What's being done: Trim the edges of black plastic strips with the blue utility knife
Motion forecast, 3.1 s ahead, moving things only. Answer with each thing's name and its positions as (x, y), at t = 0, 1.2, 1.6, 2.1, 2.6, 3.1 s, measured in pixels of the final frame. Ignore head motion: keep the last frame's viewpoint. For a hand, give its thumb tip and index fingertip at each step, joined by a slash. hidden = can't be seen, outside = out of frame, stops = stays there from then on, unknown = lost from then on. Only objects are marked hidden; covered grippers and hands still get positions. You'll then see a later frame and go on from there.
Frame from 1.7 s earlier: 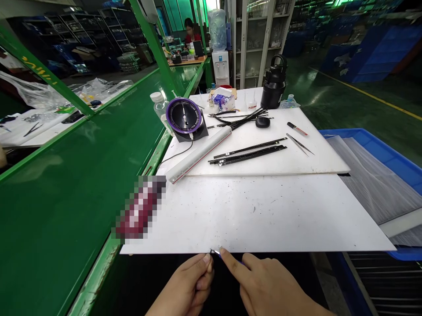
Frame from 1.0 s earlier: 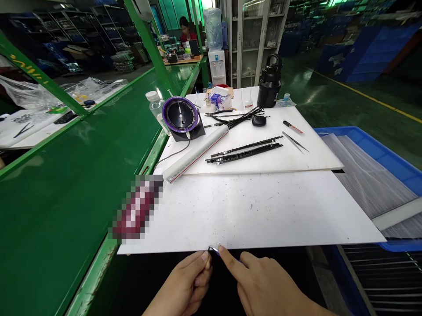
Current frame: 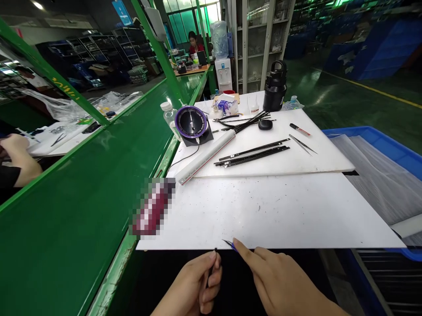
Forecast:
blue utility knife: (234, 247) (224, 250) (243, 266) (244, 266) (253, 232) (245, 237)
black plastic strip: (212, 266) (218, 249) (217, 251) (218, 251) (208, 264) (211, 263)
left hand: (216, 251)/(220, 268) (219, 246)/(215, 269) (218, 245)/(216, 266) (217, 248)/(212, 270) (213, 248)/(224, 260) (213, 247)/(222, 264)
right hand: (258, 273)/(233, 242) (256, 279)/(227, 246) (248, 280)/(226, 248) (248, 282)/(226, 249) (271, 255)/(249, 221) (260, 256)/(242, 226)

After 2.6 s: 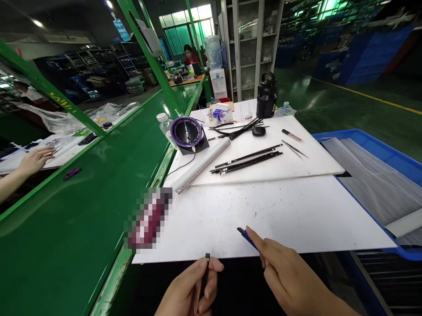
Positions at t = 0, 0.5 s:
blue utility knife: (249, 239) (241, 245)
right hand: (268, 261)/(245, 228) (257, 263)/(238, 234)

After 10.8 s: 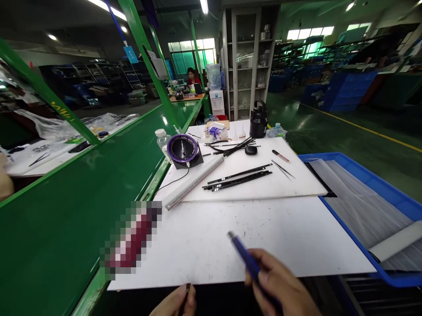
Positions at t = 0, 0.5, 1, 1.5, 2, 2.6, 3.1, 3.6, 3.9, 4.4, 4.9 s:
blue utility knife: (251, 265) (225, 295) (220, 295) (216, 296) (217, 296) (219, 294) (219, 292) (219, 291) (219, 290) (219, 292) (227, 284)
black plastic strip: hidden (200, 290) (202, 286) (200, 286) (201, 288) (201, 287) (203, 287) (202, 285) (202, 285) (202, 285) (196, 304)
right hand: (263, 265)/(245, 255) (236, 312)/(223, 286) (231, 315)/(219, 283) outside/(220, 286) outside/(219, 286) outside/(219, 285) (237, 312)/(220, 283) (240, 314)/(220, 283) (238, 314)/(219, 283) outside/(220, 283) (244, 302)/(224, 275)

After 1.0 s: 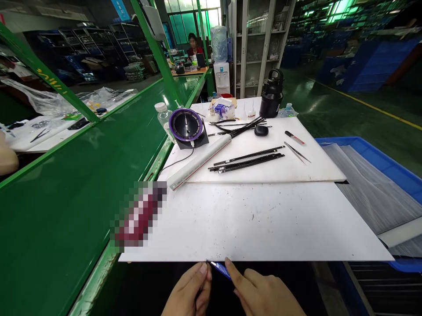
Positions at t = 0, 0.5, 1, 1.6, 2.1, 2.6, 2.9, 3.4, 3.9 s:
blue utility knife: (225, 271) (221, 272) (222, 272) (224, 270) (224, 269) (224, 268) (224, 268) (224, 268) (233, 264)
black plastic strip: (208, 264) (206, 264) (206, 265) (207, 265) (208, 264) (208, 263) (208, 263) (208, 263) (202, 282)
right hand: (236, 289)/(225, 261) (245, 290)/(225, 264) (237, 292)/(224, 263) (238, 291)/(225, 263) (242, 287)/(225, 260) (245, 289)/(225, 261) (243, 289)/(224, 261) (246, 291)/(225, 261) (250, 281)/(230, 255)

